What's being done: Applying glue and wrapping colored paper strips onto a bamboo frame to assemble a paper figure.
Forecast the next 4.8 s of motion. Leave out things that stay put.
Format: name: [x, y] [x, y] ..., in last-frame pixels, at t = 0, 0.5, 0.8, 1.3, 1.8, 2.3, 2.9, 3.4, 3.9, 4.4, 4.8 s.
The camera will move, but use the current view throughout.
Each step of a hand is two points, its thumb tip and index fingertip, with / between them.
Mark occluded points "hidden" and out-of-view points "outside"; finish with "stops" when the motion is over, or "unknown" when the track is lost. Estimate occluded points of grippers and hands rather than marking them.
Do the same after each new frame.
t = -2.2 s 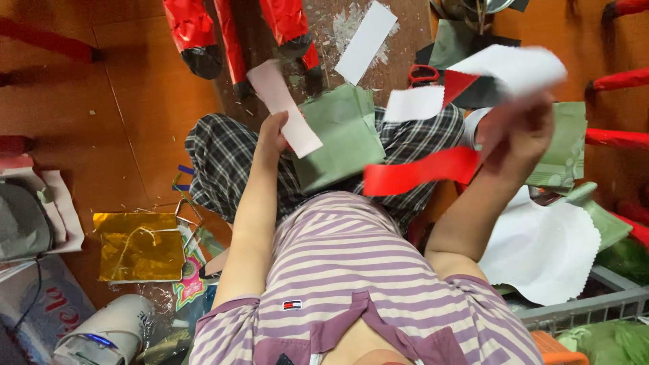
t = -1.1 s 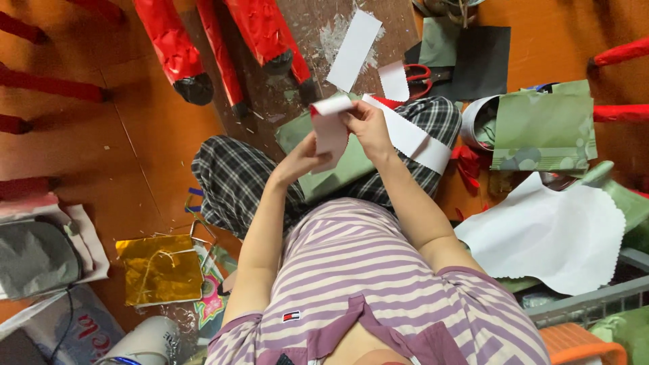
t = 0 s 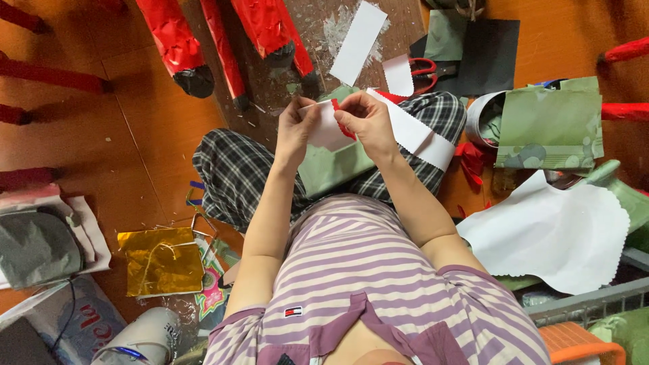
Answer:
pale pink paper strip with red backing: [330, 126] [325, 127] [327, 119] [311, 112] [273, 112] [284, 113] [257, 130] [284, 140] [308, 137] [273, 135] [272, 152]
red-handled scissors: [434, 73] [434, 73] [434, 73] [434, 73] [430, 60] [442, 59] [354, 167] [346, 166] [365, 104] [313, 176] [341, 168]
left hand: [321, 106]/[320, 106] [330, 113]/[324, 114] [328, 104]/[321, 107] [254, 84]/[274, 72] [246, 97]/[238, 107] [270, 111]/[268, 99] [303, 119]/[295, 98] [313, 138]/[312, 117] [331, 138]/[328, 117] [279, 115]/[302, 113] [284, 123]/[293, 117]
right hand: [330, 116]/[339, 109] [334, 114]/[339, 113] [337, 111]/[327, 111] [322, 143]/[317, 105] [415, 56]/[422, 60] [448, 50]/[444, 56] [379, 181]/[351, 174] [383, 162]/[347, 177] [346, 139]/[359, 110] [329, 182]/[319, 169] [350, 186]/[341, 172]

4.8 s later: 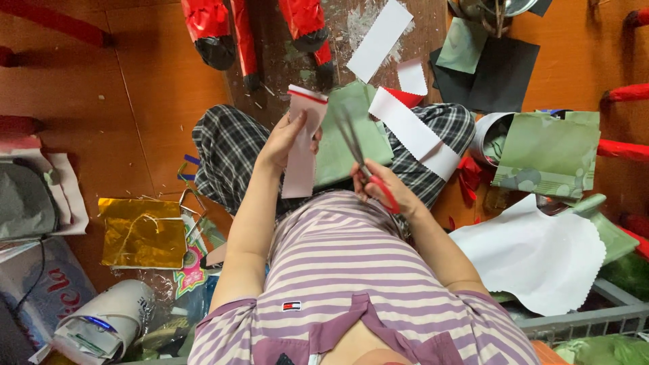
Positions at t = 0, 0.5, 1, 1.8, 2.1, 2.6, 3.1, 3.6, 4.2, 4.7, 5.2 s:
pale pink paper strip with red backing: [302, 142] [298, 137] [330, 140] [297, 112] [301, 107] [299, 95] stops
red and white serrated paper strip: [410, 129] [410, 129] [410, 129] [410, 129] [410, 129] [418, 128] [465, 106] [476, 99] [454, 111] [410, 119] [381, 100]
red-handled scissors: [366, 170] [388, 170] [416, 162] [494, 239] [458, 256] stops
left hand: [302, 112]/[311, 107] [307, 114]/[315, 118] [335, 138]/[333, 149] [294, 92]/[291, 89] [300, 91]/[294, 81] [318, 106]/[319, 94] [486, 83]/[513, 50] [481, 68]/[485, 61] [446, 69]/[482, 29] [390, 120]/[384, 116] [375, 101]/[383, 94]
right hand: [359, 187]/[350, 172] [373, 186]/[361, 177] [377, 175]/[363, 171] [435, 237]/[442, 239] [441, 226]/[443, 227] [414, 116]/[419, 116] [482, 73]/[479, 56] [484, 68]/[492, 38] [455, 73]/[454, 79] [429, 95]/[433, 95] [388, 113]/[402, 86]

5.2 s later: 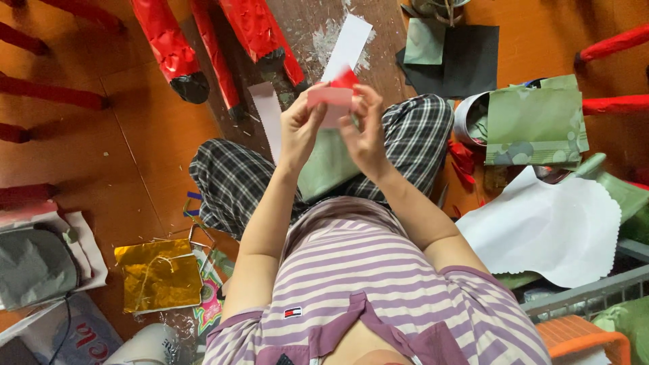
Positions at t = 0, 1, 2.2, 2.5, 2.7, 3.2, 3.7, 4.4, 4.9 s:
red and white serrated paper strip: [333, 101] [324, 121] [308, 142] [299, 144] [299, 144] [304, 138] [340, 89] [331, 45] [337, 41]
short white paper strip: [347, 47] [347, 47] [347, 47] [350, 44] [353, 42] [425, 54] [434, 50] stops
left hand: [331, 104]/[337, 97] [328, 132]/[312, 112] [308, 144]/[302, 125] [300, 144]/[293, 127] [300, 141]/[293, 125] [309, 139]/[303, 119] [340, 140]/[337, 119] [328, 102]/[323, 94] [328, 99]/[326, 97]
right hand: [345, 112]/[352, 86] [505, 136]/[503, 156] [360, 62]/[359, 55] [335, 90]/[340, 75] [336, 73]/[339, 71] [412, 87]/[414, 88] [350, 48]/[340, 35] [487, 0]/outside outside

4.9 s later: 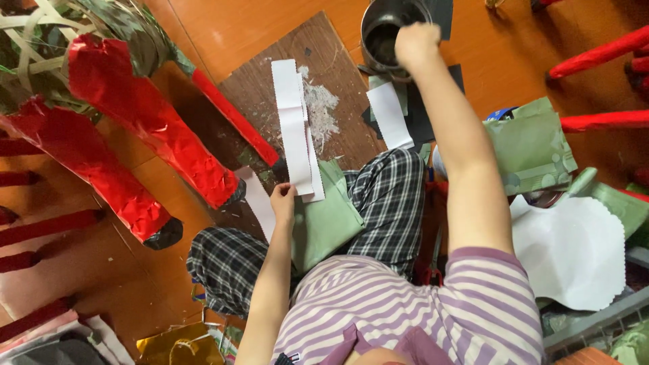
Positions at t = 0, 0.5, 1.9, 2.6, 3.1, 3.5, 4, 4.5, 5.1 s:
red and white serrated paper strip: [293, 127] [292, 133] [294, 143] [293, 151] [297, 152] [295, 153] [289, 145] [281, 141] [291, 175]
wooden glue stick applicator: [410, 32] [417, 15] [384, 80] [282, 139] [291, 192] [295, 215] [303, 213] [306, 203] [364, 89]
left hand: [293, 188]/[291, 186] [292, 192]/[292, 190] [296, 190]/[293, 194] [302, 197]/[297, 199] [303, 203]/[303, 193] [304, 195]/[302, 194] [281, 157]/[290, 153] [268, 148]/[275, 140] [288, 175]/[282, 166]
right hand: [405, 54]/[414, 50] [416, 35]/[417, 35] [409, 89]/[401, 91] [316, 137]/[310, 129] [330, 198]/[318, 185] [337, 221]/[325, 206] [355, 220]/[339, 200] [352, 209]/[346, 195] [379, 96]/[381, 78]

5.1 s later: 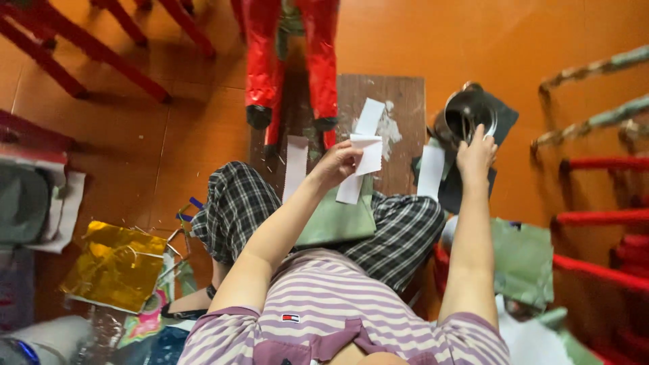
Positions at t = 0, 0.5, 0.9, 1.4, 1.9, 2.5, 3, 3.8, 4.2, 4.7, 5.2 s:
red and white serrated paper strip: [366, 154] [334, 162] [318, 67] [317, 27] [326, 12] outside [322, 6] outside outside outside outside
wooden glue stick applicator: [469, 127] [482, 141] stops
bamboo animal frame with red legs: [291, 35] [291, 35] [291, 35] [291, 35] [291, 35] [291, 35] outside outside outside outside outside
left hand: [365, 152]/[364, 143] [316, 137]/[338, 138] [264, 72]/[281, 78] [249, 15]/[261, 12] [249, 13]/[258, 10] outside outside outside outside outside outside
right hand: [461, 147]/[471, 135] [338, 184]/[340, 187] [343, 41]/[342, 61] [327, 16]/[328, 30] outside/[346, 8] outside outside outside outside outside outside

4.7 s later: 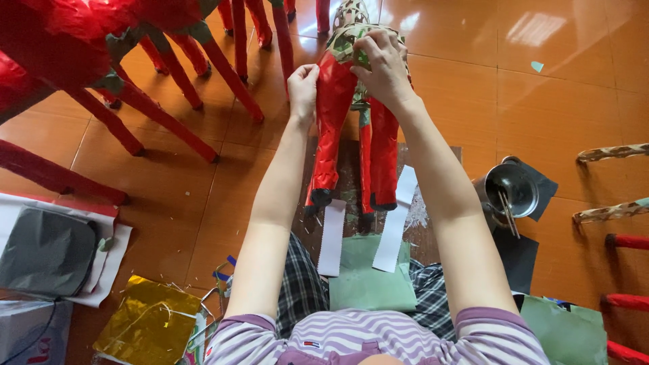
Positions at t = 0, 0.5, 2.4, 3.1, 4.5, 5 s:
red and white serrated paper strip: [396, 218] [396, 218] [395, 207] [389, 211] [375, 208] [379, 203]
wooden glue stick applicator: [509, 214] [509, 214] [509, 214] [525, 181] [400, 173] [390, 244]
bamboo animal frame with red legs: [360, 76] [359, 80] [341, 145] stops
left hand: [315, 69]/[320, 68] [323, 69]/[325, 65] [352, 238]/[355, 239] [371, 243]/[373, 239] [364, 244]/[364, 242] [371, 222]/[376, 228]
right hand: [354, 68]/[355, 48] [353, 67]/[352, 44] [378, 246]/[386, 241] [516, 201]/[520, 198] [401, 205]/[400, 190] [401, 287]/[396, 268]

